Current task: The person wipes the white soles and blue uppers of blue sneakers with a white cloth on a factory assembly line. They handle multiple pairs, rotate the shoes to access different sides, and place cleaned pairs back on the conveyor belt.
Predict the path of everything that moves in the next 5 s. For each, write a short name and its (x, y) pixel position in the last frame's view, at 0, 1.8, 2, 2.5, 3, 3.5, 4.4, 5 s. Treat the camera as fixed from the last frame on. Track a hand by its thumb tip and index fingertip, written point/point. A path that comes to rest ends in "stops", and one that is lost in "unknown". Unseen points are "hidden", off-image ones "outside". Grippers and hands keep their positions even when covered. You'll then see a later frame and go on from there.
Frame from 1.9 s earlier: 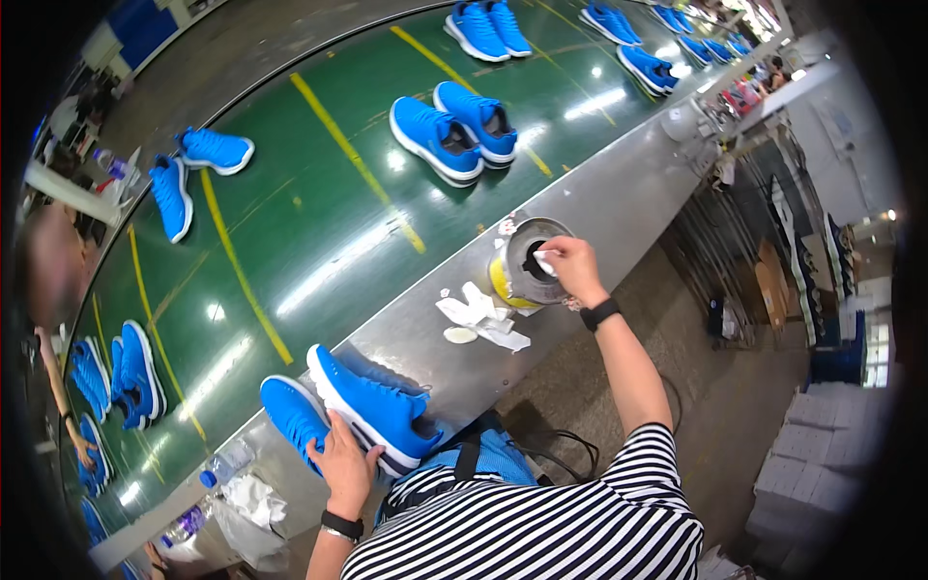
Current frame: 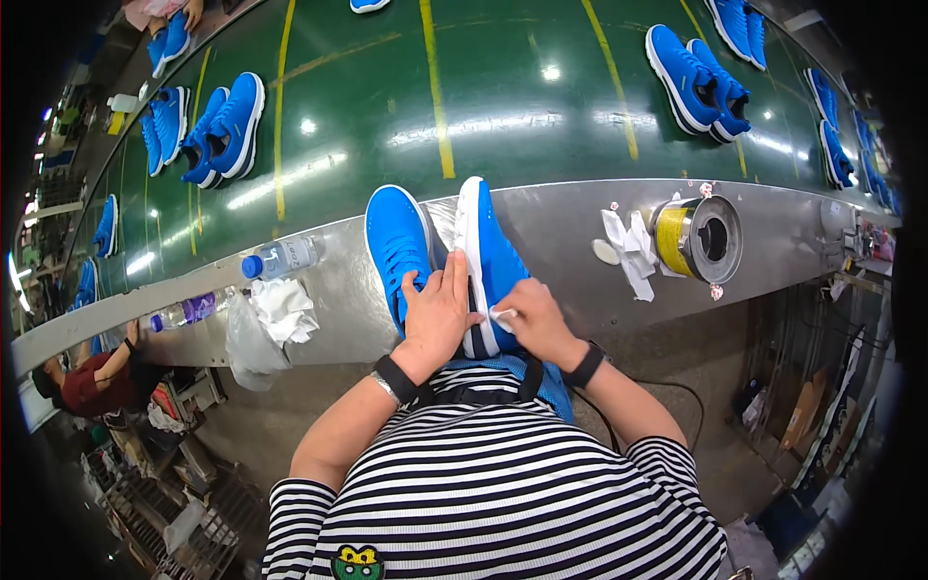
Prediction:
blue sneaker with white sole: (399, 254) (399, 254) (399, 254) (399, 254) (399, 254) (399, 254) (399, 254) (406, 284)
small white wiping cloth: (503, 318) (519, 307) (506, 313) (576, 259) (569, 270) (479, 337) (582, 263) (577, 250)
left hand: (475, 320)/(457, 252) (481, 313)/(462, 247) (482, 313)/(465, 246) (480, 311)/(462, 245) (467, 331)/(467, 282) (458, 340)/(474, 294) (455, 368)/(460, 341) (408, 323)/(417, 300)
right hand: (504, 304)/(500, 302) (518, 300)/(518, 294) (505, 312)/(510, 307) (585, 271)/(592, 252) (581, 282)/(577, 269) (495, 325)/(489, 319) (596, 276)/(597, 257) (499, 306)/(497, 278)

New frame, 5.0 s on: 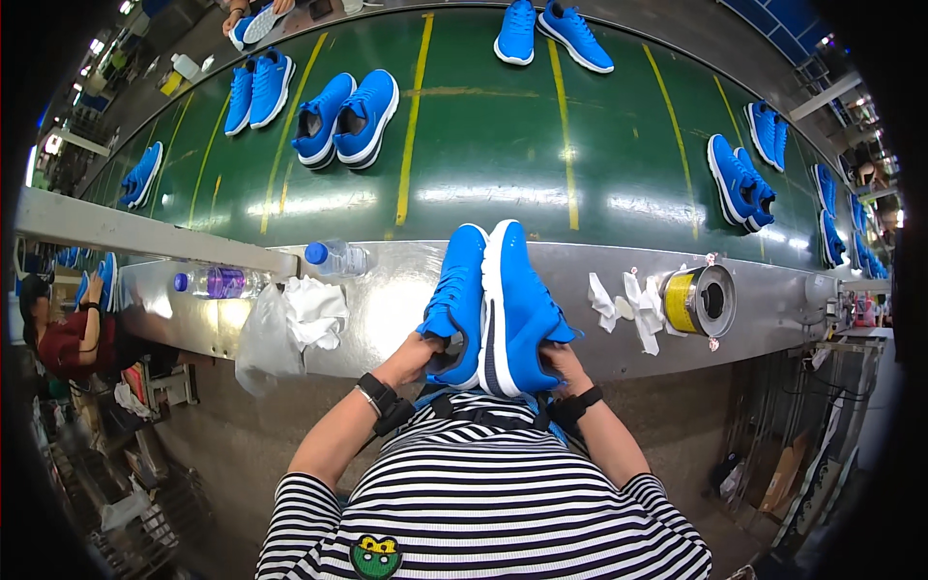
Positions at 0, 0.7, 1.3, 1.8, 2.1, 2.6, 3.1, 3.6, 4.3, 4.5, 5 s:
blue sneaker with white sole: (518, 312) (530, 287) (527, 305) (518, 305) stops
blue sneaker with white sole: (455, 307) (451, 292) (436, 302) (439, 298) (435, 298) (431, 307) (436, 307) (445, 308) (426, 349) stops
small white wiping cloth: (602, 302) (602, 302) (602, 302) (594, 298) (666, 318) (714, 325) (695, 302) (715, 312) (446, 297) (435, 295) (429, 300)
left hand: (444, 347)/(455, 328) (436, 344)/(407, 291) (420, 351)/(389, 301) (417, 358)/(388, 301) (410, 358)/(385, 302) (402, 360)/(379, 305) (407, 362)/(384, 308) (438, 361)/(401, 303) (428, 331)/(435, 326) (430, 340)/(431, 322) (429, 343)/(430, 321)
right hand: (531, 342)/(530, 320) (543, 349)/(555, 298) (536, 339)/(549, 302) (600, 311)/(604, 307) (659, 321)/(663, 321) (717, 319)/(717, 306) (695, 301)/(697, 301) (727, 309)/(725, 303) (457, 298)/(457, 285) (440, 292)/(442, 287) (437, 299)/(439, 299)

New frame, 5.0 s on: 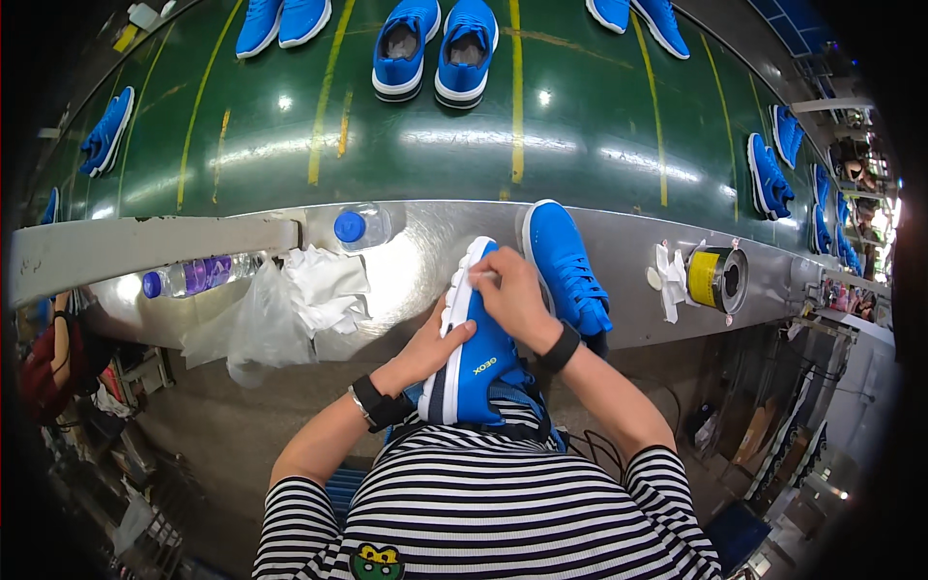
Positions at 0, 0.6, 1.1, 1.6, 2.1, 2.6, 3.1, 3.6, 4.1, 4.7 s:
blue sneaker with white sole: (471, 336) (468, 337) (409, 385) (432, 420) (428, 419) (428, 420) (429, 423) (433, 426) (430, 432) (436, 426)
small white wiping cloth: (480, 277) (480, 274) (532, 290) (506, 374) (529, 381) (529, 384) (531, 389) (548, 387) (517, 402) (535, 385)
left hand: (473, 322)/(462, 291) (469, 322)/(459, 293) (411, 365)/(423, 354) (457, 399)/(444, 391) (453, 410)/(440, 395) (452, 415)/(439, 400) (454, 419)/(443, 403) (456, 425)/(444, 406) (450, 427)/(440, 408) (446, 428)/(441, 407)
right hand: (479, 271)/(481, 270) (476, 275)/(483, 275) (531, 288)/(525, 278) (500, 370)/(500, 362) (516, 374)/(516, 368) (513, 376)/(508, 372) (516, 381)/(514, 375) (526, 383)/(524, 377) (501, 391)/(500, 386) (522, 378)/(521, 372)

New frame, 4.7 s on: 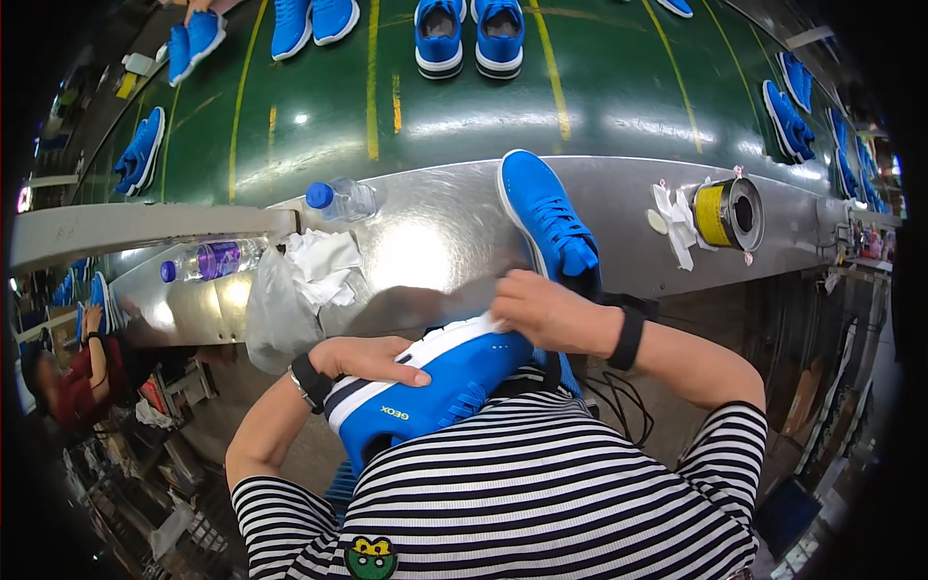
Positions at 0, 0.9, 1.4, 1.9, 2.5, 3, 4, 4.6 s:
blue sneaker with white sole: (425, 386) (426, 376) (426, 370) (442, 306) (451, 290) (463, 242) (488, 277) (479, 271)
small white wiping cloth: (494, 319) (476, 333) (513, 302) (494, 215) (425, 350) (668, 211) (517, 342) (484, 310)
right hand: (506, 328)/(502, 321) (488, 333)/(487, 329) (517, 304)/(514, 300) (504, 215)/(504, 207) (451, 340)/(449, 336) (686, 213)/(682, 208) (520, 335)/(517, 332) (497, 320)/(493, 314)

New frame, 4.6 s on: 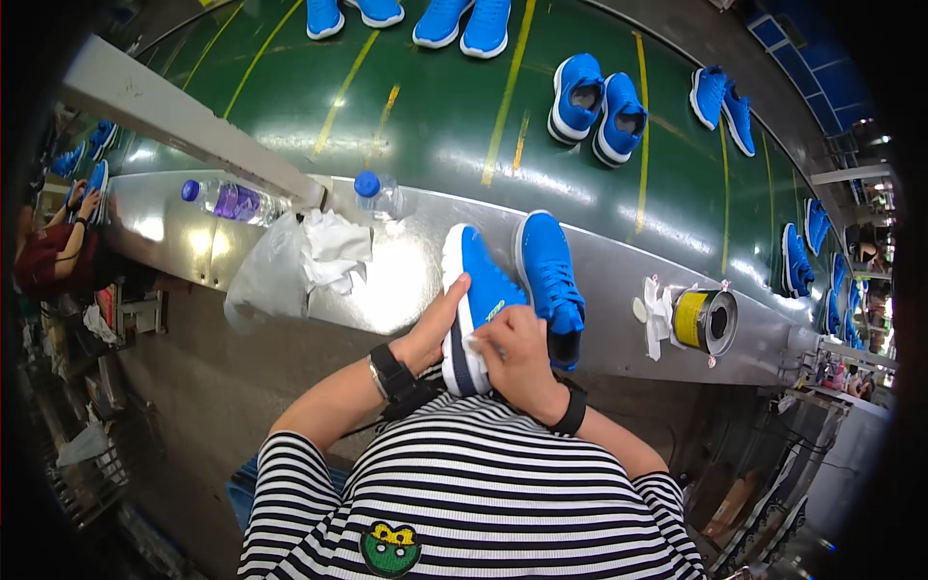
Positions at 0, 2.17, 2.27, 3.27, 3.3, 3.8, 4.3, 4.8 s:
blue sneaker with white sole: (551, 286) (563, 275) (569, 273) (564, 267) (565, 265) (685, 229) (682, 225) (596, 267)
blue sneaker with white sole: (476, 304) (475, 250) (480, 248) (509, 249) (511, 247) (633, 224) (624, 210) (500, 253)
small white wiping cloth: (476, 339) (645, 298) stops
left hand: (467, 276)/(481, 284) (445, 243)/(492, 251) (448, 243)/(494, 251) (486, 302)/(485, 276) (489, 298)/(487, 273) (562, 220)/(558, 207) (625, 276)/(589, 198) (476, 295)/(487, 246)
right hand: (483, 352)/(482, 345) (575, 305)/(564, 292) (581, 298)/(567, 286) (494, 341)/(507, 309) (499, 338)/(513, 311) (638, 325)/(650, 297) (637, 314)/(643, 287) (565, 334)/(584, 313)

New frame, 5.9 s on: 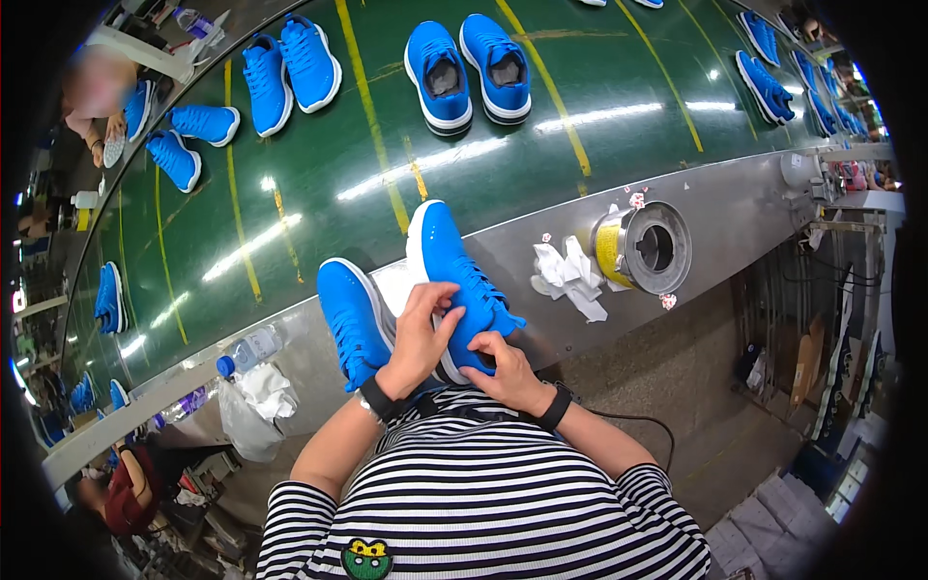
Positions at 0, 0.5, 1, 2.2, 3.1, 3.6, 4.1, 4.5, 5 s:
blue sneaker with white sole: (457, 287) (461, 292) (410, 300) (652, 75) (674, 81) stops
blue sneaker with white sole: (357, 322) (357, 322) (366, 331) (611, 82) (637, 75) stops
blue sneaker with white sole: (438, 77) (438, 77) (438, 77) (455, 71) (355, 324) (342, 332) stops
blue sneaker with white sole: (496, 68) (496, 68) (496, 68) (518, 67) (408, 314) (396, 322) (399, 327) (406, 323) (409, 324)
left hand: (458, 313)/(455, 296) (462, 294)/(463, 290) (344, 363)/(354, 368) (515, 132)/(518, 94) (412, 405)/(414, 379) (419, 396)/(388, 361) (427, 410)/(416, 387) (436, 391)/(417, 371) (437, 393)/(420, 385)
right hand: (465, 371)/(473, 343) (473, 367)/(482, 344) (433, 391)/(390, 369) (635, 142)/(642, 124) (432, 381)/(437, 326) (426, 379)/(428, 341) (434, 379)/(424, 348) (521, 313)/(519, 299) (573, 288)/(581, 290)

